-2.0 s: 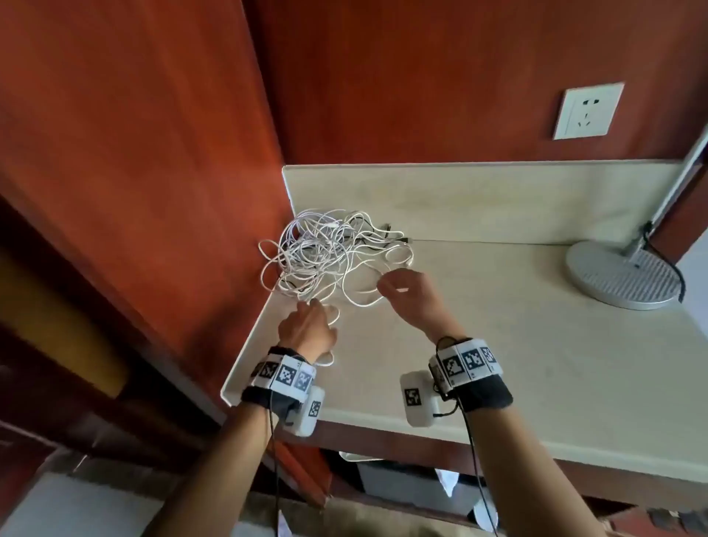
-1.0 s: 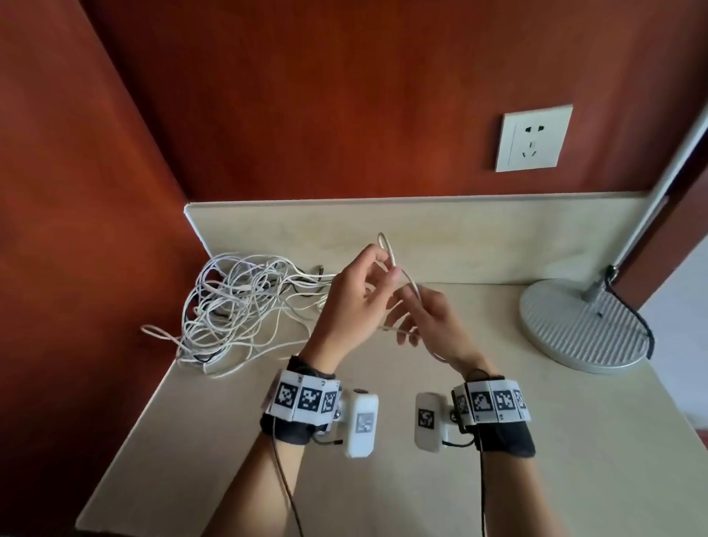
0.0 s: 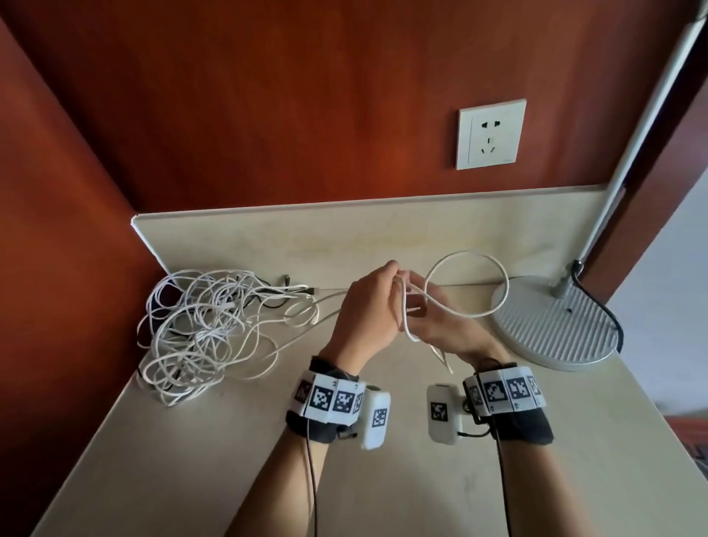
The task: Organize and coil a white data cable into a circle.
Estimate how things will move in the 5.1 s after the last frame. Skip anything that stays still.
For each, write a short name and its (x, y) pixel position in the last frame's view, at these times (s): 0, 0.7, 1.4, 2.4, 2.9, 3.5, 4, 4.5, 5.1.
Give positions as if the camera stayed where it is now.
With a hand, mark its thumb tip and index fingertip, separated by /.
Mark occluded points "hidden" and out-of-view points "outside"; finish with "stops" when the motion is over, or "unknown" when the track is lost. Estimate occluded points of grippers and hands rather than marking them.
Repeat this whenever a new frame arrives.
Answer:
white data cable: (431, 297) (428, 321) (380, 299) (389, 280) (380, 257) (392, 290) (400, 282) (401, 345) (432, 333)
left hand: (401, 278)/(404, 290) (348, 307)/(345, 319) (370, 297)/(373, 308) (329, 307)/(320, 324) (320, 307)/(317, 325) (352, 325)/(343, 287) (290, 276)/(285, 305) (354, 300)/(336, 328) (233, 284)/(256, 301)
right hand: (386, 318)/(385, 298) (472, 306)/(462, 304) (382, 303)/(383, 319) (399, 287)/(392, 300) (383, 319)/(423, 236) (398, 293)/(403, 318) (424, 285)/(424, 310) (372, 318)/(363, 306) (435, 337)/(419, 309)

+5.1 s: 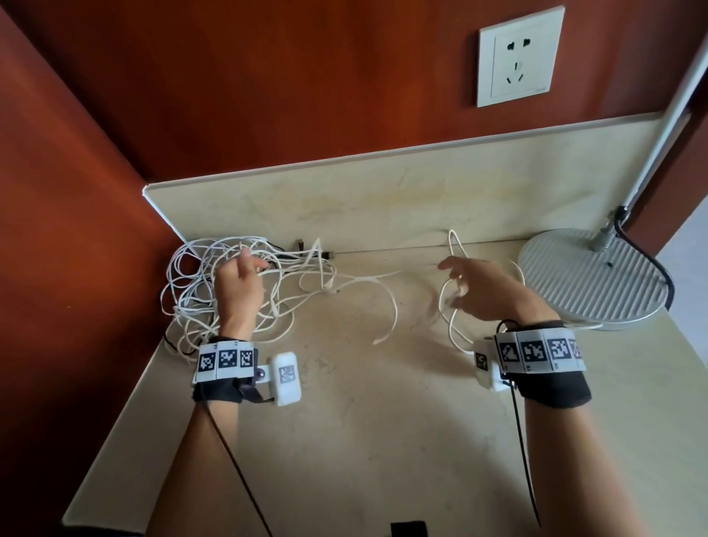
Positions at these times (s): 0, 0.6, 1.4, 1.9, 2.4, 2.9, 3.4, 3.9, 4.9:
white data cable: (451, 293) (397, 285) (390, 290) (407, 292) (407, 282) (416, 282) (423, 283) (428, 285) (366, 265)
left hand: (243, 249)/(268, 266) (339, 237)/(361, 246) (321, 229)/(338, 230) (347, 225)/(368, 230) (358, 249)/(367, 263) (318, 229)/(336, 247) (355, 272)/(367, 242) (389, 217)/(374, 240) (337, 210)/(375, 204)
right hand: (454, 298)/(438, 269) (388, 274)/(401, 271) (419, 293)/(413, 274) (412, 262)/(409, 278) (424, 249)/(430, 264) (452, 221)/(439, 236) (433, 240)/(424, 235) (437, 255)/(437, 283) (381, 253)/(376, 276)

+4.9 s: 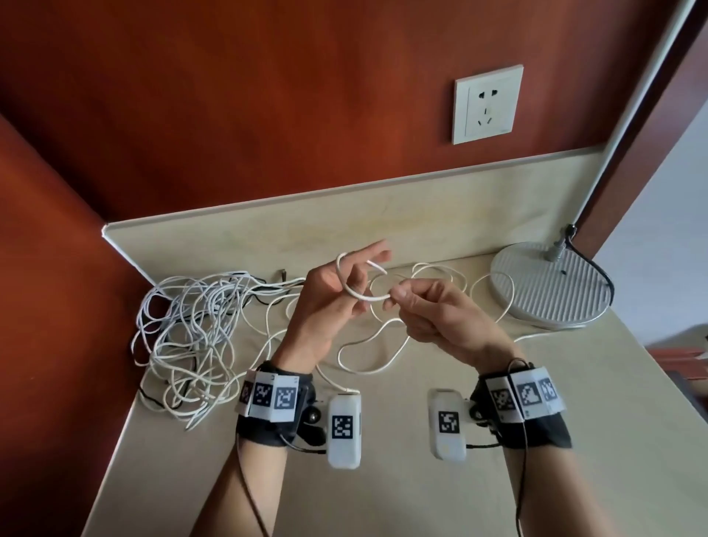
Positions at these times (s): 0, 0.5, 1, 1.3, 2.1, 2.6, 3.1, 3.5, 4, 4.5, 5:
white data cable: (382, 301) (395, 318) (406, 319) (398, 332) (388, 338) (386, 334) (383, 327) (380, 321) (391, 319) (387, 319) (395, 311)
left hand: (360, 255)/(381, 240) (410, 311)/(415, 310) (436, 336)/(433, 341) (429, 356)/(427, 360) (378, 310)/(365, 366) (370, 290)/(365, 355) (375, 288)/(389, 313) (370, 272)/(385, 306) (393, 283)/(406, 332) (403, 337)/(410, 319) (411, 332)/(410, 313)
right hand: (394, 288)/(390, 310) (392, 277)/(392, 284) (396, 280)/(376, 276) (382, 314)/(387, 310) (389, 332)/(399, 352) (383, 318)/(379, 334) (374, 318)/(380, 292) (381, 300)/(381, 290) (395, 281)/(405, 280) (393, 280)/(404, 281) (414, 254)/(419, 265)

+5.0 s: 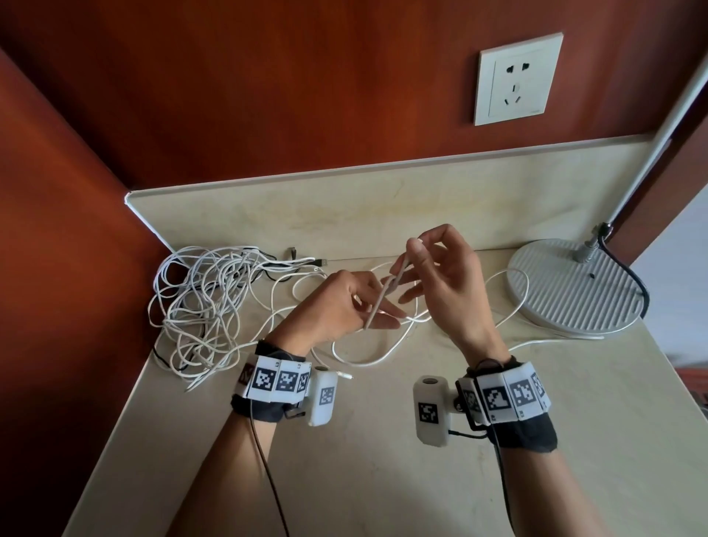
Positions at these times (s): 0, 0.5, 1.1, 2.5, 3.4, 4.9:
white data cable: (387, 301) (393, 308) (382, 311) (379, 326) (352, 285) (351, 283)
left hand: (402, 324)/(404, 304) (405, 316)/(414, 316) (301, 265)/(366, 265) (409, 360)/(412, 303) (363, 249)/(346, 246) (368, 254)/(344, 275)
right hand: (411, 244)/(417, 256) (392, 258)/(392, 258) (377, 282)/(371, 320) (397, 282)/(399, 294) (368, 294)/(376, 310) (360, 302)/(356, 307)

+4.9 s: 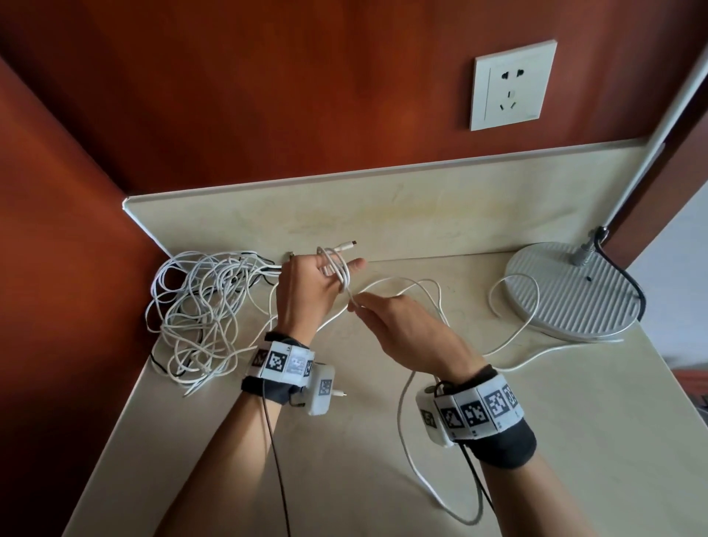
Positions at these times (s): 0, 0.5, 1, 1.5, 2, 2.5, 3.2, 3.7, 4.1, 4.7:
white data cable: (348, 288) (338, 285) (364, 322) (356, 280) (351, 263) (351, 259) (344, 270) (378, 312) (378, 312) (349, 268)
left hand: (366, 258)/(342, 280) (345, 240)/(340, 263) (377, 352)/(381, 334) (388, 278)/(386, 261) (360, 233)/(362, 246) (338, 222)/(373, 223) (365, 256)/(348, 252) unknown
right hand: (358, 307)/(354, 311) (357, 329)/(352, 339) (369, 316)/(390, 299) (361, 304)/(370, 304) (359, 302)/(359, 287) (371, 279)/(375, 299) (376, 308)/(376, 319) (380, 285)/(396, 284) (379, 267)/(361, 288) (354, 300)/(366, 302)

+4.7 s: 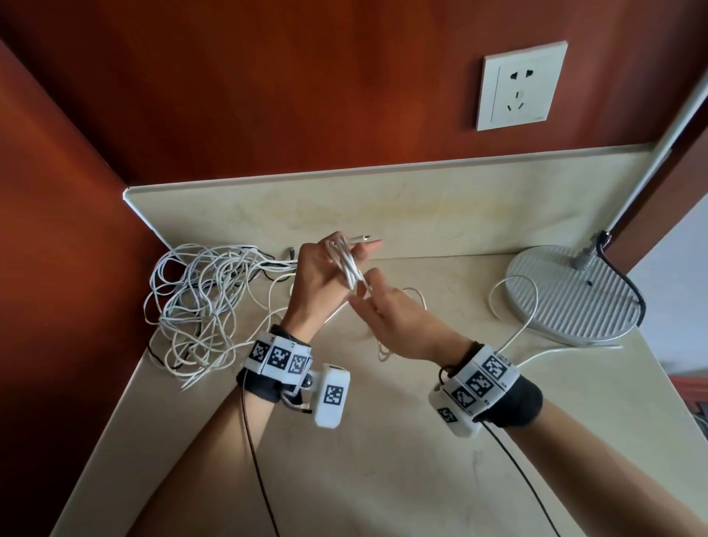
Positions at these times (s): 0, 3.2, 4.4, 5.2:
white data cable: (350, 266) (354, 335) (387, 345) (375, 270)
left hand: (357, 253)/(362, 255) (367, 332)/(372, 319) (399, 370)/(395, 368) (403, 244)/(392, 261)
right hand: (355, 297)/(367, 300) (360, 301)/(365, 290) (387, 326)/(399, 312) (388, 287)/(371, 314)

